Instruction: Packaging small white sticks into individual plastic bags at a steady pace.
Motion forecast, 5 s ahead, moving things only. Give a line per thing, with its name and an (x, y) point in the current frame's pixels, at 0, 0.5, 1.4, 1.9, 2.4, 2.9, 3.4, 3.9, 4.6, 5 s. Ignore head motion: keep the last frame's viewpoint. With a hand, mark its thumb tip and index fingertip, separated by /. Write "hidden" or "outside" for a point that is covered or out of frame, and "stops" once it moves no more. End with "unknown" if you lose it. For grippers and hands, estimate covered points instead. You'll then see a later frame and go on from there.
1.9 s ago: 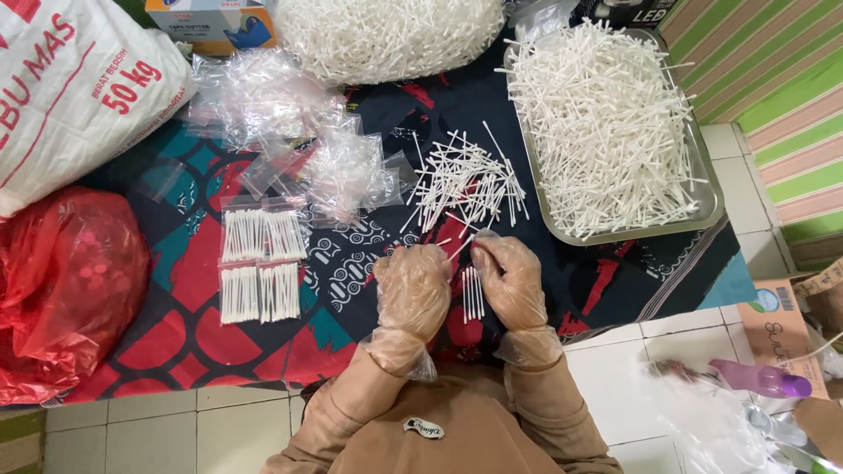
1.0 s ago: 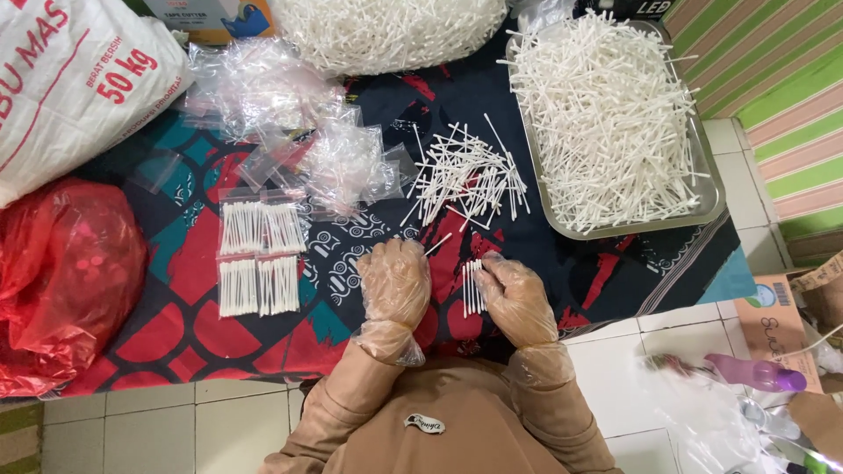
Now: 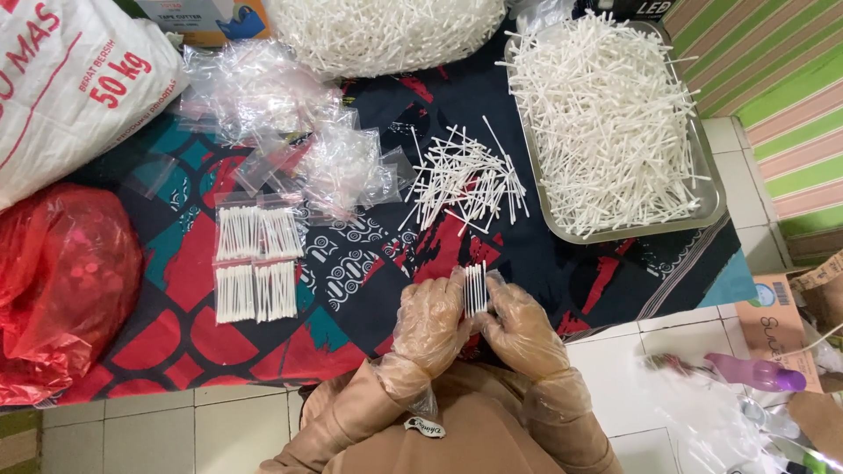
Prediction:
bundle of white cotton swabs: (476, 290) (462, 281) (447, 286) stops
left hand: (474, 323)/(463, 270) (467, 313)/(450, 261) (452, 216)/(453, 215) (451, 222)/(449, 225) (448, 230)/(440, 216) (452, 252)/(447, 252) (458, 231)/(462, 227) (470, 222)/(468, 232) (438, 257)/(427, 264) (425, 239)/(418, 231)
right hand: (476, 318)/(483, 279) (463, 312)/(468, 274) (466, 237)/(456, 228) (463, 236)/(456, 231) (469, 209)/(476, 202) (456, 268)/(451, 257) (465, 236)/(467, 232) (481, 221)/(480, 225) (488, 243)/(483, 237) (464, 245)/(460, 239)

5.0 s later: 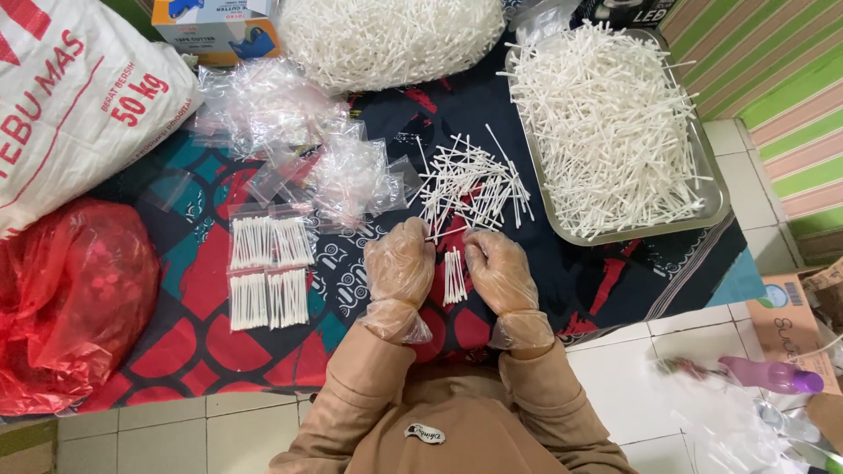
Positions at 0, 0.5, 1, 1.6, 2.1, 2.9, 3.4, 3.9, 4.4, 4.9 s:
white cotton swab: (452, 232) (450, 234) (454, 234) (457, 267) hidden hidden hidden hidden hidden hidden
left hand: (429, 246)/(422, 238) (432, 250)/(423, 243) (444, 247)/(435, 249) (460, 291)/(451, 291) (476, 222)/(478, 218) (486, 248)/(477, 262) (474, 223)/(477, 233) (483, 220)/(490, 220) (499, 239)/(496, 240) (473, 258)/(471, 266)
right hand: (468, 251)/(464, 244) (466, 251)/(462, 245) (472, 244)/(468, 240) (459, 268)/(461, 270) (490, 236)/(498, 224) (489, 235)/(492, 222) (490, 240)/(496, 231) (492, 227)/(491, 226) (513, 227)/(516, 224) (480, 247)/(478, 242)

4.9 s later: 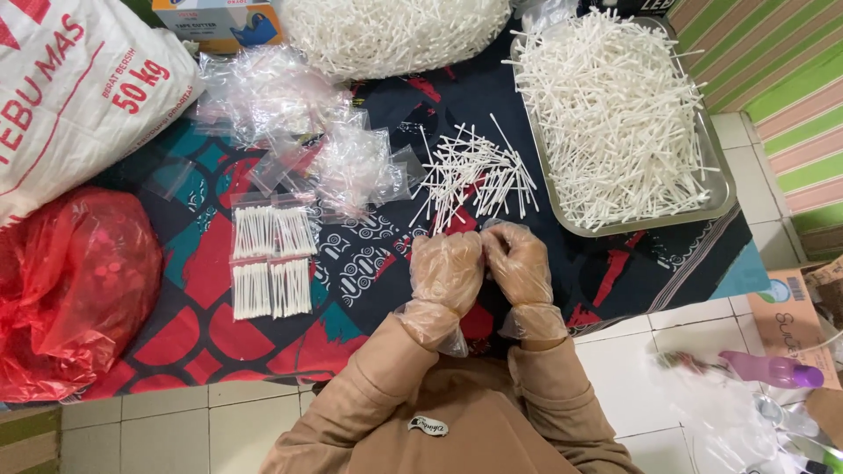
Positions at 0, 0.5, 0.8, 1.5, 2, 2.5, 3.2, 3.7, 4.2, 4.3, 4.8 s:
white cotton swab: hidden hidden hidden (501, 238) (492, 254) (476, 264) hidden hidden hidden hidden hidden
white cotton swab: hidden hidden hidden hidden hidden hidden hidden hidden (439, 218) (442, 219) (458, 237)
left hand: (475, 251)/(473, 258) (483, 202)/(483, 213) (469, 220)/(469, 231) (490, 264)/(481, 264) (474, 272)/(472, 268) (445, 271)/(440, 264) (457, 281)/(449, 269) (441, 223)/(425, 204) (416, 223)/(407, 223) (413, 224)/(406, 229) (449, 256)/(440, 247)
right hand: (482, 240)/(479, 235) (497, 220)/(490, 209) (489, 226)/(483, 214) (492, 241)/(488, 244) (485, 256)/(482, 258) (487, 266)/(486, 262) (476, 271)/(467, 259) (467, 227)/(461, 222) (451, 226)/(433, 204) (453, 224)/(436, 204) (457, 239)/(461, 232)

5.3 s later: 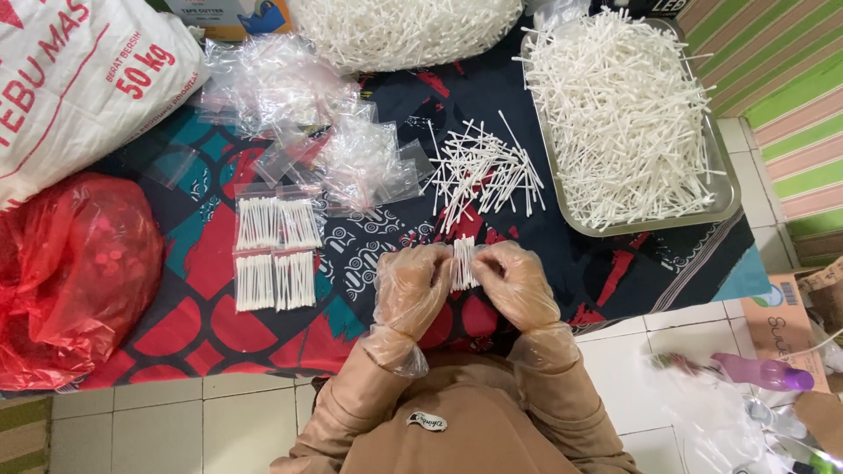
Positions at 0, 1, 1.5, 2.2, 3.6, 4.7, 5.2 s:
white cotton swab: hidden (461, 215) (479, 228) (472, 266) (481, 263) hidden hidden
left hand: (454, 263)/(452, 262) (449, 218)/(443, 227) (468, 241)/(461, 245) (469, 268)/(463, 266) (441, 244)/(432, 237) (456, 261)/(450, 258) (456, 223)/(448, 223)
right hand: (475, 268)/(475, 262) (471, 227)/(464, 210) (476, 233)/(472, 226) (475, 272)/(478, 265) (482, 244)/(483, 232) (481, 259)/(482, 254) (490, 235)/(487, 231)

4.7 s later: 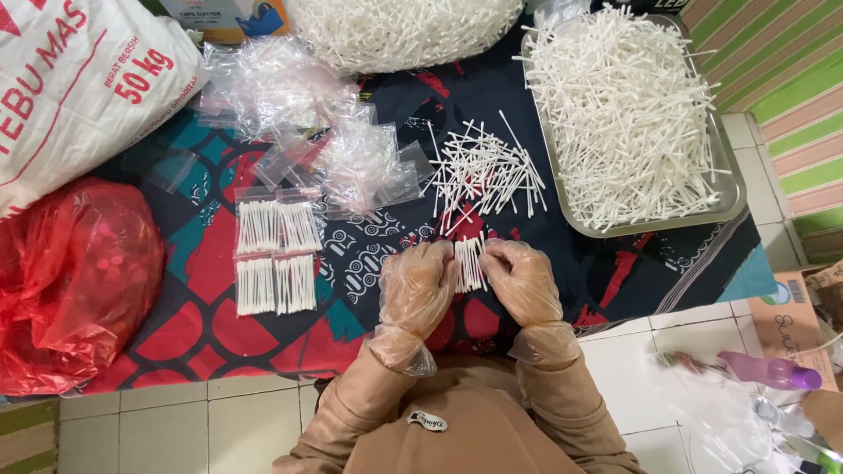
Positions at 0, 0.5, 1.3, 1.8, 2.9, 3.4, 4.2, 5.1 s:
small clear zip bag: hidden hidden hidden hidden hidden hidden (364, 196) (365, 228)
white cotton swab: hidden (466, 214) (501, 240) (493, 259) hidden hidden hidden hidden
left hand: (458, 264)/(452, 261) (458, 225)/(450, 225) (488, 257)/(490, 251) (466, 262)/(463, 261) (449, 265)/(442, 259) (369, 222)/(362, 206) (362, 213)/(361, 198) (336, 224)/(340, 213)
right hand: (483, 261)/(484, 256) (492, 237)/(489, 233) (490, 243)/(484, 241) (480, 263)/(483, 256) (488, 253)/(488, 249) (385, 235)/(381, 210) (369, 216)/(379, 198) (379, 222)/(376, 206)

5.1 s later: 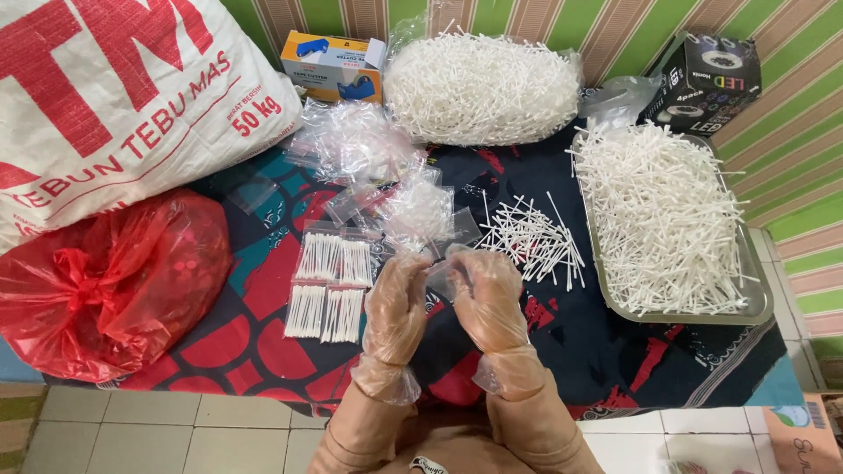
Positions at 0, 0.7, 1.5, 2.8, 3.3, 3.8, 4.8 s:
small clear zip bag: (441, 276) (503, 331) (495, 320) (485, 359) (473, 344) (476, 344) (490, 344)
left hand: (424, 268)/(433, 260) (478, 334)/(483, 323) (494, 339)/(496, 333) (497, 365)/(495, 333) (502, 355)/(486, 314) (501, 353)/(488, 318) (513, 347)/(498, 311)
right hand: (447, 275)/(448, 260) (522, 335)/(529, 327) (509, 334)/(519, 316) (489, 358)/(485, 345) (539, 327)/(540, 318) (532, 321)/(533, 317) (523, 327)/(526, 314)

